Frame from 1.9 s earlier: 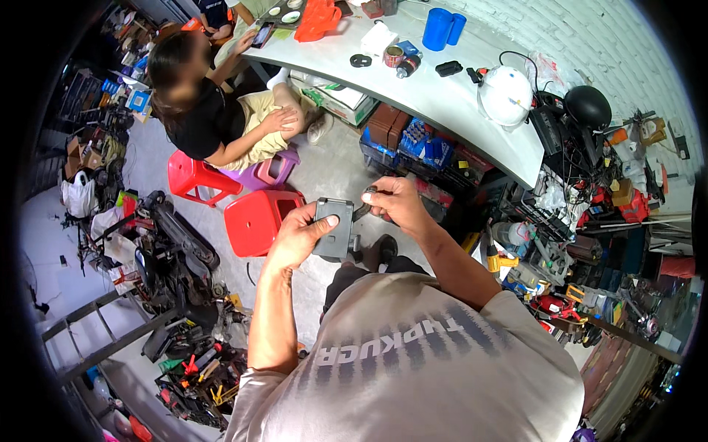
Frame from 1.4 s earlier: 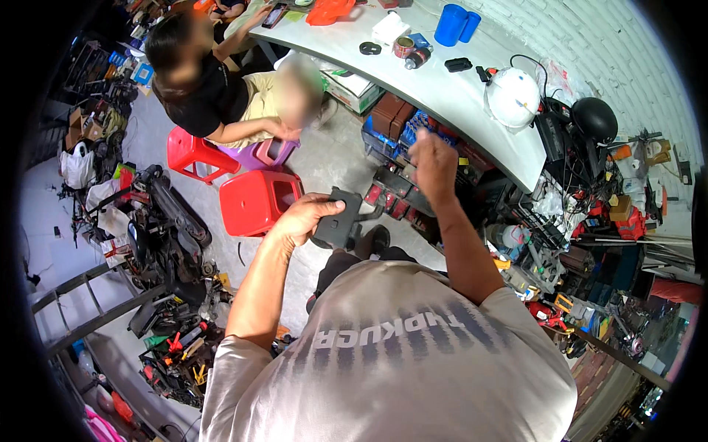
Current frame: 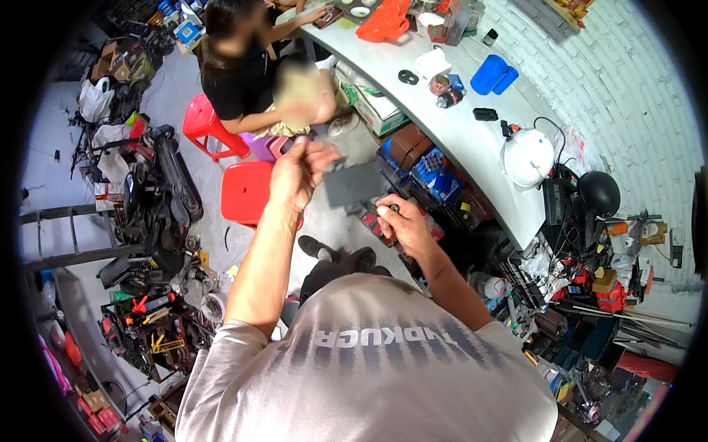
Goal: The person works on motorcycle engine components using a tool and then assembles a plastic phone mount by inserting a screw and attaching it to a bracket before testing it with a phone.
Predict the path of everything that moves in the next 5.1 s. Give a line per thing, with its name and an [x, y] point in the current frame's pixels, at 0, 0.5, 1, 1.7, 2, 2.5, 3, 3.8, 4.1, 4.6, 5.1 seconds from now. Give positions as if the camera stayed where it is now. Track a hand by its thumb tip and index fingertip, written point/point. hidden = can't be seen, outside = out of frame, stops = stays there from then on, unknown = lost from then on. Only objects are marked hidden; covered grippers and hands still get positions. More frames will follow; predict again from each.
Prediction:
black plastic phone mount with bracket arm: [354, 186] [365, 154] [365, 161] [376, 176] [370, 161] [372, 158] [368, 159] [343, 154] [341, 151] [344, 152] [337, 166]
left hand: [308, 142]/[325, 150] [355, 172]/[361, 172] [343, 174]/[350, 180] [345, 185]/[361, 183] [343, 181]/[360, 169] [347, 189]/[362, 168] [345, 192]/[359, 173] [325, 178]/[335, 171] [329, 170]/[335, 169] [330, 166]/[337, 168] [325, 182]/[324, 189]
right hand: [381, 209]/[376, 210] [367, 210]/[363, 207] [386, 169]/[384, 154] [382, 168]/[380, 155] [377, 168]/[384, 147] [357, 183]/[387, 151] [355, 187]/[382, 157] [359, 192]/[370, 168] [345, 188]/[372, 163] [352, 192]/[377, 170] [350, 201]/[368, 165]

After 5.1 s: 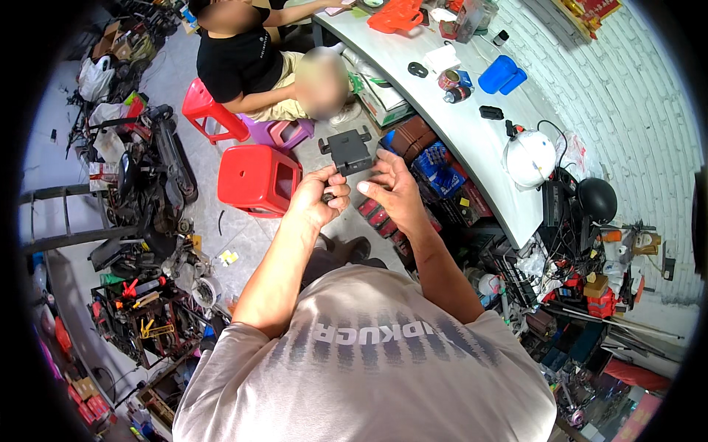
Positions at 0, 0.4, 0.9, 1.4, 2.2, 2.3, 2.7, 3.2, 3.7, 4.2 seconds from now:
black plastic phone mount with bracket arm: [348, 151] [365, 164] [380, 164] [371, 166] [375, 175] [375, 172] [367, 149] [352, 122] [341, 117] [371, 133]
left hand: [334, 166]/[333, 173] [344, 179]/[342, 183] [354, 185]/[362, 189] [352, 181]/[356, 181] [343, 172]/[359, 180] [340, 164]/[354, 176] [341, 130]/[347, 151] [334, 103]/[325, 122] [320, 113]/[320, 126] [366, 142]/[365, 153]
right hand: [360, 187]/[380, 152] [357, 202]/[397, 126] [365, 194]/[409, 123] [375, 194]/[405, 135] [380, 165]/[372, 157] [379, 164]/[371, 154] [365, 139]/[371, 129] [369, 100]/[360, 101] [380, 112]/[368, 116] [473, 170]/[461, 167]

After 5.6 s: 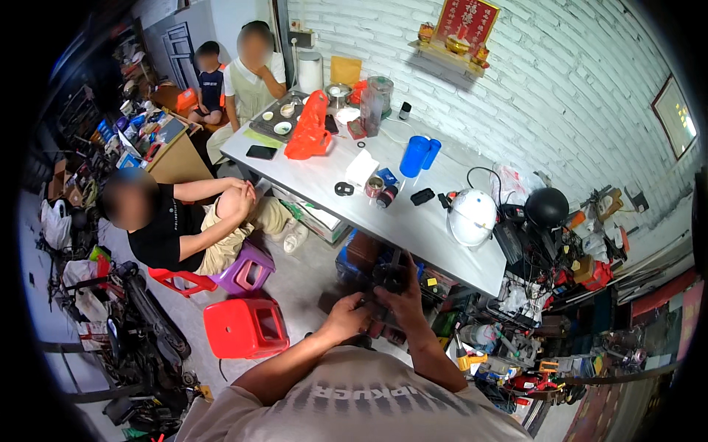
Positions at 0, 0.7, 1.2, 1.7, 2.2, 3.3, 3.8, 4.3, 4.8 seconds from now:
black plastic phone mount with bracket arm: [389, 277] [409, 286] [406, 291] [400, 280] [389, 280] [366, 276] [375, 283] [380, 289] [338, 278]
left hand: [374, 305]/[373, 309] [390, 312]/[379, 332] [400, 316]/[392, 329] [385, 281]/[386, 284] [388, 282]/[371, 277] [365, 273]/[363, 270] [368, 283]/[365, 291] [371, 284]/[373, 294] [309, 269]/[330, 279]
right hand: [377, 291]/[404, 251] [392, 305]/[422, 265] [402, 306]/[411, 288] [392, 299]/[404, 282] [381, 297]/[399, 274] [367, 296]/[383, 269] [367, 306]/[393, 272] [371, 308]/[400, 279] [333, 295]/[351, 271]

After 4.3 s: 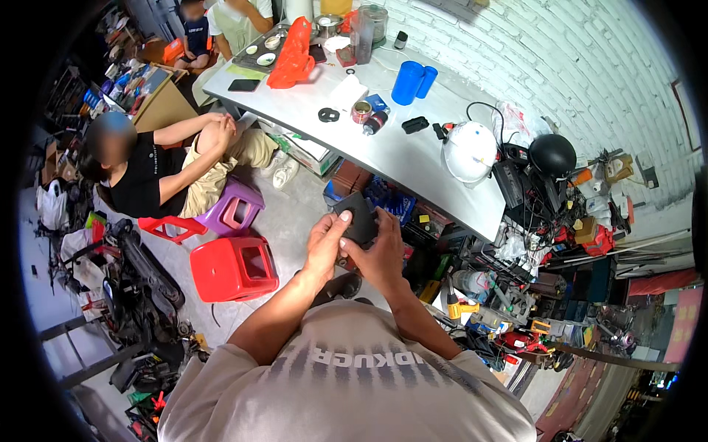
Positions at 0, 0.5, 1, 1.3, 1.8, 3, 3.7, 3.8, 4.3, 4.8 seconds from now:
black plastic phone mount with bracket arm: [356, 219] [310, 206] [306, 168] [358, 174] [423, 198] [361, 208] [352, 182] [351, 178] [344, 158] [327, 188]
black smartphone with light rim: hidden hidden hidden hidden hidden [261, 175] [323, 178] [341, 198] [320, 237] [286, 108]
left hand: [345, 213]/[349, 226] [278, 197]/[302, 208] [261, 194]/[251, 199] [243, 255]/[252, 241] [265, 254]/[274, 244] [224, 153]/[230, 161] [277, 172]/[282, 176] [300, 194]/[308, 198] [332, 202]/[349, 221] [252, 77]/[313, 81]
right hand: [346, 241]/[380, 208] [303, 225]/[325, 198] [315, 183]/[317, 177] [360, 196]/[363, 187] [416, 219]/[409, 191] [366, 228]/[363, 213] [374, 213]/[364, 204] [385, 204]/[379, 196] [351, 174]/[338, 165] [340, 197]/[333, 183]

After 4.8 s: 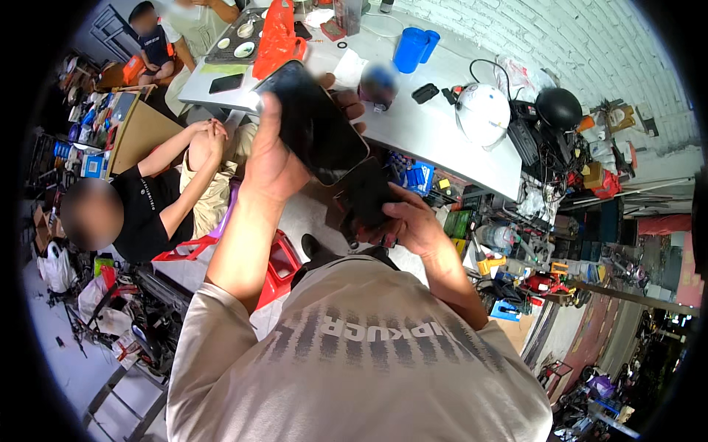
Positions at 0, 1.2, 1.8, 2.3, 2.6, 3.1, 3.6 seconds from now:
black plastic phone mount with bracket arm: [367, 193] [378, 229] [375, 230] [372, 222] [366, 211] [355, 193] [378, 190]
black smartphone with light rim: [312, 122] [373, 180] [373, 176] [372, 169] [375, 162] [375, 150] [401, 157]
left hand: [257, 92]/[333, 79] [375, 166]/[394, 144] [328, 113]/[393, 124] [324, 107]/[380, 102] [327, 102]/[378, 94] [351, 66]/[404, 87] [361, 135]/[380, 151]
right hand: [387, 203]/[370, 185] [416, 195]/[376, 192] [417, 193]/[382, 186] [372, 235]/[402, 176] [372, 230]/[409, 170] [441, 162]/[383, 152] [464, 167]/[401, 144]

